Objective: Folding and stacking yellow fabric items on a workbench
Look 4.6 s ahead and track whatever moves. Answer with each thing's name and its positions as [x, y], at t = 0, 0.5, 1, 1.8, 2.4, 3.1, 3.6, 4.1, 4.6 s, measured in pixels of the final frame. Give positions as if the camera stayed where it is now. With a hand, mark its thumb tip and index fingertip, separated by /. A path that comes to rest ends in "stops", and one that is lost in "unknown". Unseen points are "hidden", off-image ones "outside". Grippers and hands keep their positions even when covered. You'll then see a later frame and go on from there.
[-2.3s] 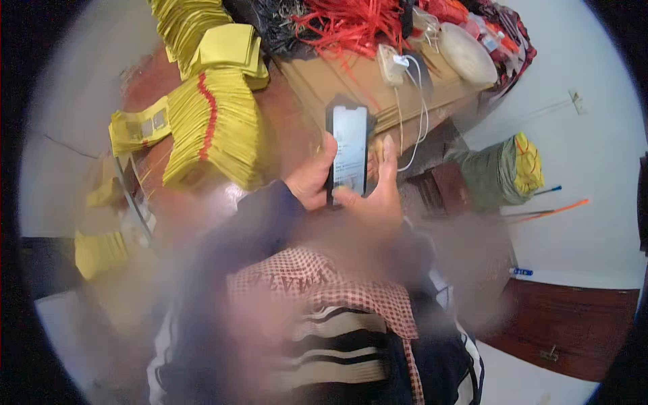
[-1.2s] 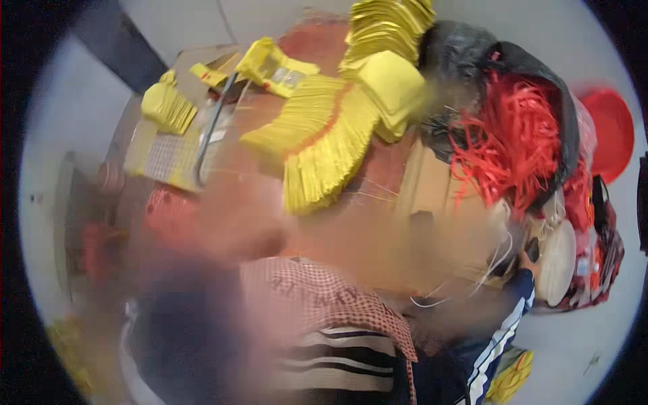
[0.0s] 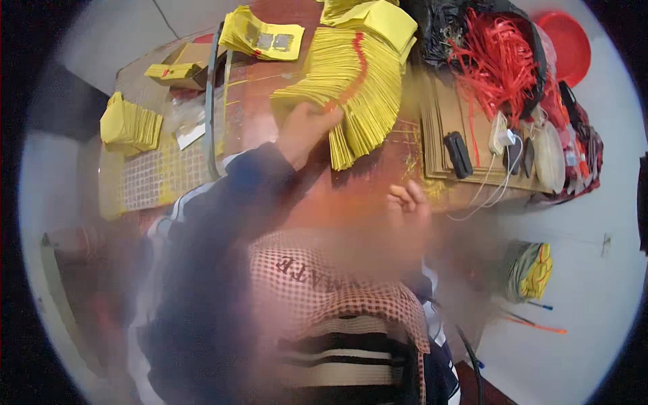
bundle of yellow foil-patched sheets: hidden hidden [325, 114] [337, 145] [293, 158] [335, 137] [334, 145] [349, 139] [348, 145]
left hand: [338, 111]/[328, 110] [343, 111]/[334, 113] [355, 121]/[343, 115] [337, 156]/[342, 138] [283, 197]/[303, 181] [308, 163]/[309, 127] [311, 173]/[315, 159] [310, 133]/[313, 114] [316, 141]/[317, 116]
right hand: [392, 203]/[410, 184] [371, 190]/[388, 168] [356, 183]/[376, 158] [359, 175]/[378, 142] [355, 184]/[364, 159] [369, 180]/[398, 143] [360, 185]/[374, 155] [377, 160]/[403, 133] [375, 173]/[403, 144]

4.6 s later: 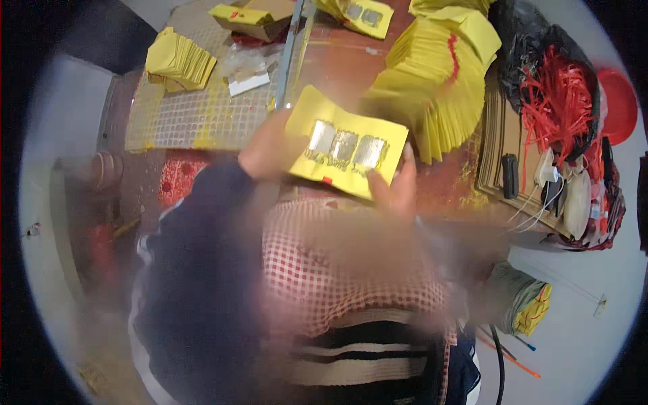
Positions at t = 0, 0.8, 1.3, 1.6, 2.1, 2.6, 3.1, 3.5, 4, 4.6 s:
bundle of yellow foil-patched sheets: [345, 145] [373, 97] [351, 115] [350, 103] stops
left hand: [313, 142]/[314, 116] [341, 96]/[335, 79] [324, 130]/[334, 107] [325, 130]/[335, 118] [334, 134]/[343, 120] [301, 308]/[309, 306] [358, 296]/[367, 273] [408, 254]/[392, 235] [383, 258]/[375, 237] [387, 262]/[375, 239]
right hand: [372, 173]/[401, 143] [405, 112]/[435, 83] [385, 111]/[402, 82] [387, 103]/[403, 74] [412, 84]/[451, 52] unknown

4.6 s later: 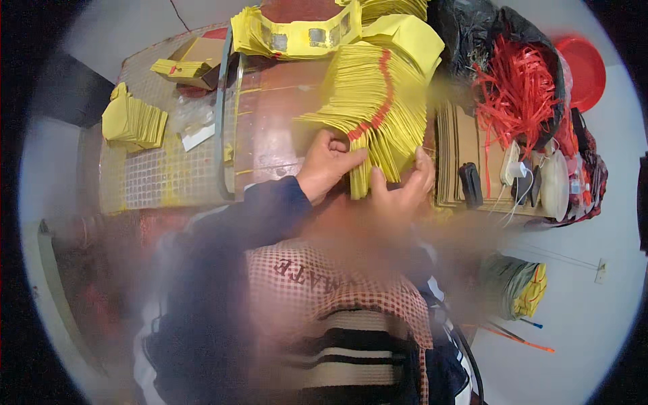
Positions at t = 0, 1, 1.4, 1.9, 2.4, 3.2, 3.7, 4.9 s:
bundle of yellow foil-patched sheets: [347, 136] [343, 143] [343, 146] [344, 145] [348, 138] [354, 129] [353, 129] [315, 174]
left hand: [366, 153]/[352, 138] [354, 161]/[345, 143] [352, 166]/[344, 147] [356, 167]/[349, 147] [369, 156]/[360, 142] [372, 146]/[359, 132] [372, 148]/[359, 133] [310, 191]/[317, 161]
right hand: [380, 171]/[420, 150] [376, 170]/[413, 147] [375, 146]/[406, 121] [370, 127]/[374, 109] [401, 184]/[420, 164] [380, 198]/[399, 178] [373, 198]/[393, 177] [357, 190]/[371, 161]

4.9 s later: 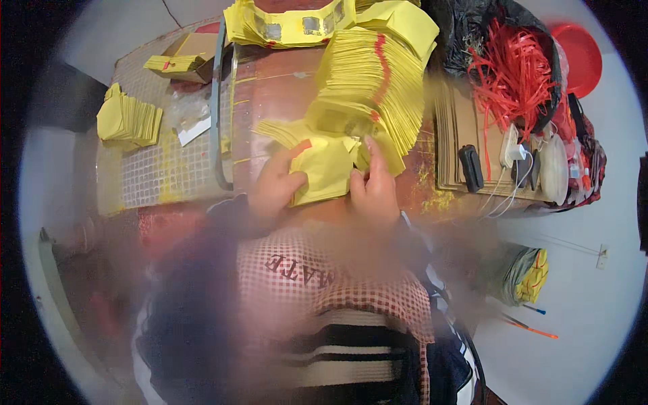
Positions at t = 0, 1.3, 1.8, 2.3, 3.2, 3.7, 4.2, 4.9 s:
bundle of yellow foil-patched sheets: [314, 160] [314, 184] [307, 178] [284, 112] [299, 23] stops
left hand: [309, 177]/[315, 147] [280, 182]/[281, 168] [282, 212]/[280, 196] [251, 162]/[249, 137] [251, 21]/[245, 17] [259, 13]/outside [384, 130]/[367, 146] [388, 120]/[373, 114]
right hand: [357, 175]/[369, 145] [332, 204]/[339, 177] [337, 212]/[347, 183] [331, 208]/[351, 174] [357, 203]/[370, 185] [356, 207]/[367, 189] [355, 203]/[367, 184] [360, 203]/[370, 185]

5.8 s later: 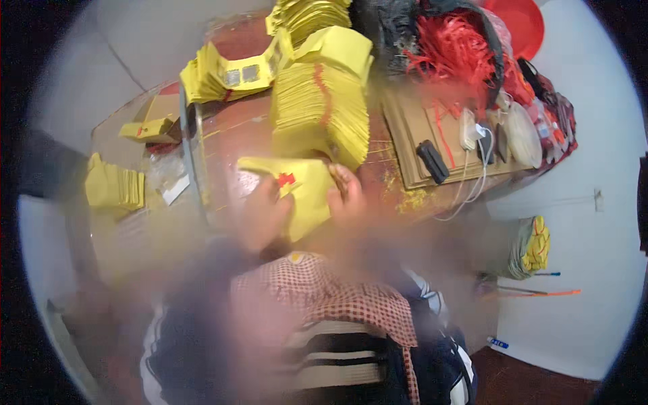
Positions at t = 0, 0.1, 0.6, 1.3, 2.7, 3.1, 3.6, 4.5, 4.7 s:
bundle of yellow foil-patched sheets: [298, 189] [300, 197] [308, 208] [329, 220] [357, 161] [360, 170] [334, 196] stops
left hand: [290, 196]/[289, 184] [286, 205]/[283, 195] [294, 205]/[298, 189] [298, 197]/[303, 188] [325, 121]/[328, 125] [336, 130]/[337, 136] [307, 152]/[310, 153] [197, 242]/[194, 230] [210, 260]/[200, 250]
right hand: [332, 193]/[336, 172] [341, 206]/[346, 187] [347, 209]/[354, 193] [346, 215]/[357, 199] [345, 292]/[349, 293] [329, 323]/[336, 323] [341, 315]/[347, 311] [397, 247]/[410, 230] [390, 223]/[395, 204]

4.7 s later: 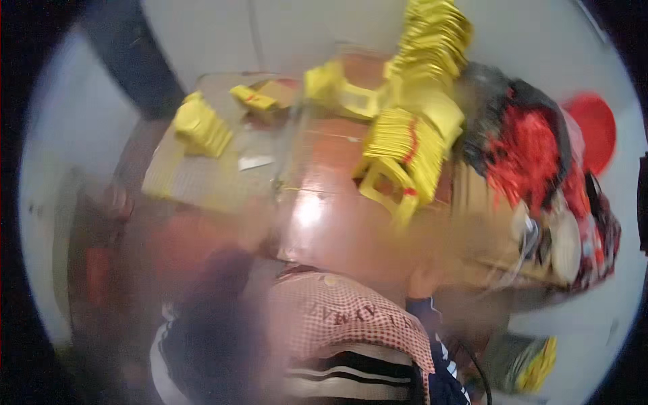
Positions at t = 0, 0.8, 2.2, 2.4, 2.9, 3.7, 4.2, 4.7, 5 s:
left hand: [271, 211]/[267, 200] [295, 217]/[279, 216] [293, 214]/[278, 212] [294, 215]/[279, 213] [294, 212]/[278, 211] [293, 213]/[278, 211] [293, 214]/[278, 213] stops
right hand: [424, 265]/[434, 251] [406, 253]/[411, 239] [401, 258]/[406, 241] [402, 255]/[407, 237] [403, 252]/[405, 237] [401, 249]/[408, 240] [401, 250]/[406, 241] stops

